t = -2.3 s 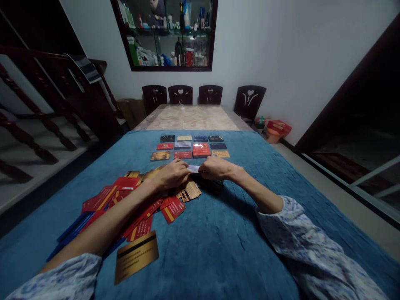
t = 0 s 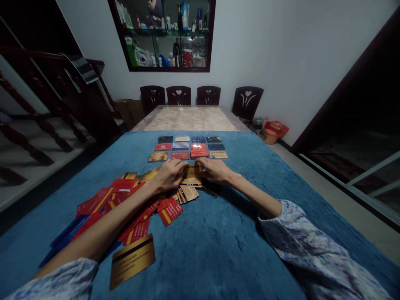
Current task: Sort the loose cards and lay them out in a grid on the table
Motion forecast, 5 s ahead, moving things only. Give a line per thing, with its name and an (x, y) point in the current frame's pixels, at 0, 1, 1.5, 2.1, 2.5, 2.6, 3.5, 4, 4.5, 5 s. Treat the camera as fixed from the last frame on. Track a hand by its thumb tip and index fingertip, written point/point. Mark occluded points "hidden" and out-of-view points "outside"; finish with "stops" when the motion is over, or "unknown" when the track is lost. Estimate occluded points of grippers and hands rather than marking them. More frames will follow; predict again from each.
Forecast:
gold card with printed text: (193, 172) (193, 171) (196, 168) (196, 169) (205, 165) (207, 163) (219, 152) stops
left hand: (180, 173)/(189, 167) (183, 173)/(189, 164) (190, 178)/(193, 164) (191, 176)/(192, 165) (196, 172)/(199, 162) (198, 170)/(201, 161) (213, 158)/(211, 154) (213, 158)/(213, 155) (211, 157)/(211, 156) (210, 158)/(210, 157)
right hand: (202, 172)/(194, 165) (201, 176)/(195, 164) (202, 174)/(196, 162) (203, 174)/(198, 164) (213, 172)/(205, 161) (215, 171)/(206, 158) (227, 158)/(221, 153) stops

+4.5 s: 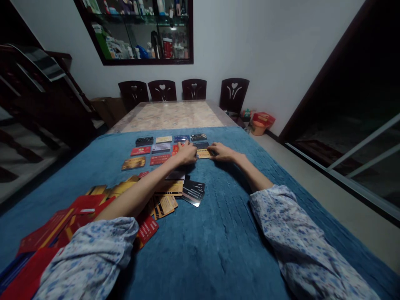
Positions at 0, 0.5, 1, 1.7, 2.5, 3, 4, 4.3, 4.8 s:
left hand: (195, 159)/(196, 157) (194, 159)/(195, 158) (195, 159)/(195, 159) (195, 159)/(198, 157) (177, 170)/(182, 168) (166, 181)/(172, 177) (164, 196)/(167, 192) (165, 197)/(168, 193) (159, 189)/(168, 188)
right hand: (210, 158)/(206, 154) (210, 158)/(207, 154) (210, 158)/(207, 155) (210, 158)/(206, 155) (204, 150)/(202, 152) (188, 171)/(183, 171) (180, 197)/(179, 189) (181, 194)/(180, 191) (180, 187)/(181, 188)

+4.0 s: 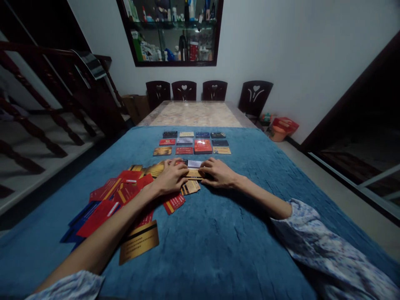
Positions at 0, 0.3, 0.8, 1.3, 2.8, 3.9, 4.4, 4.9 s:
gold card with printed text: (194, 174) (194, 174) (194, 170) (194, 170) (196, 169) (199, 166) (206, 162) (216, 158)
left hand: (188, 179)/(190, 177) (188, 179)/(190, 177) (184, 172)/(191, 173) (184, 169)/(190, 169) (184, 171)/(192, 162) (191, 174)/(193, 162) (197, 169)/(200, 159) (208, 164)/(210, 156)
right hand: (201, 182)/(199, 176) (202, 179)/(201, 177) (202, 173)/(201, 175) (203, 168)/(201, 170) (203, 173)/(197, 163) (206, 172)/(203, 163) (214, 168)/(210, 158) (223, 164)/(222, 159)

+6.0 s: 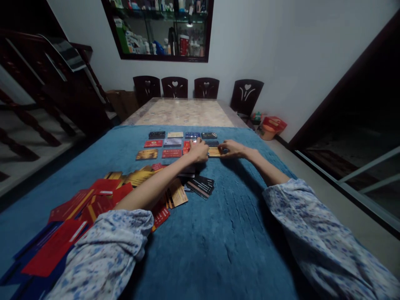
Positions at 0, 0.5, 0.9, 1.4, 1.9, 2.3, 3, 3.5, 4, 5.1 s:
left hand: (205, 157)/(208, 153) (204, 156)/(206, 154) (205, 157)/(206, 154) (205, 156)/(209, 154) (203, 156)/(208, 157) (196, 166)/(204, 164) (189, 185)/(198, 181) (193, 189)/(199, 187) (195, 190)/(202, 187) (196, 180)/(198, 184)
right hand: (220, 157)/(220, 154) (221, 156)/(220, 155) (222, 156)/(219, 154) (222, 156)/(220, 156) (222, 156)/(218, 151) (221, 156)/(217, 152) (207, 184)/(205, 178) (201, 200)/(204, 185) (209, 195)/(208, 184) unknown

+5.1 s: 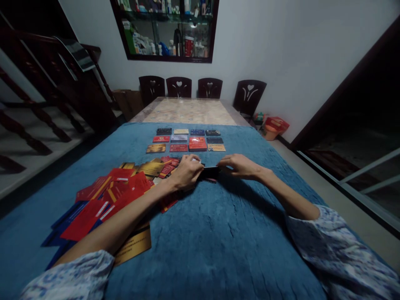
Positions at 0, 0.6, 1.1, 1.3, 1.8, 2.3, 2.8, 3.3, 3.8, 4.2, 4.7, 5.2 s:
black card with white text: (210, 172) (207, 167) (206, 165) (205, 165) (206, 164) (205, 164) (202, 164) (195, 160) (183, 154) (175, 148) (170, 141) (165, 134)
left hand: (202, 170)/(203, 174) (195, 168)/(203, 162) (193, 169)/(202, 161) (193, 169)/(201, 160) (193, 168)/(200, 158) (195, 171)/(199, 160) (191, 171)/(196, 161) (183, 166)/(189, 158) (172, 159)/(178, 153) (166, 154)/(172, 149) (161, 146)/(166, 141) (158, 140)/(162, 136)

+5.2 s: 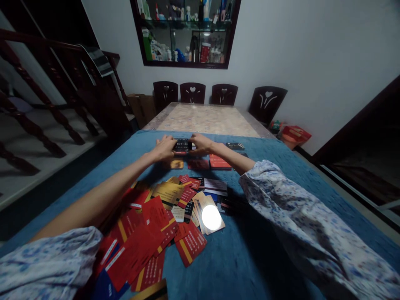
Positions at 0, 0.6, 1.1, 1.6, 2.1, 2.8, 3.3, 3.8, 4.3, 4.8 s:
left hand: (175, 152)/(179, 147) (173, 148)/(177, 143) (173, 146)/(176, 143) (173, 146)/(176, 144) (173, 146)/(177, 141) (173, 145)/(175, 139) (173, 147)/(175, 148) (174, 156)/(176, 156) (187, 168)/(191, 170) (204, 190)/(211, 189)
right hand: (190, 152)/(190, 147) (189, 146)/(187, 142) (188, 145)/(187, 142) (188, 145)/(185, 143) (187, 146)/(184, 142) (188, 145)/(184, 137) (191, 144)/(187, 145) (196, 152)/(192, 153) (208, 166)/(205, 168) (222, 180)/(218, 182)

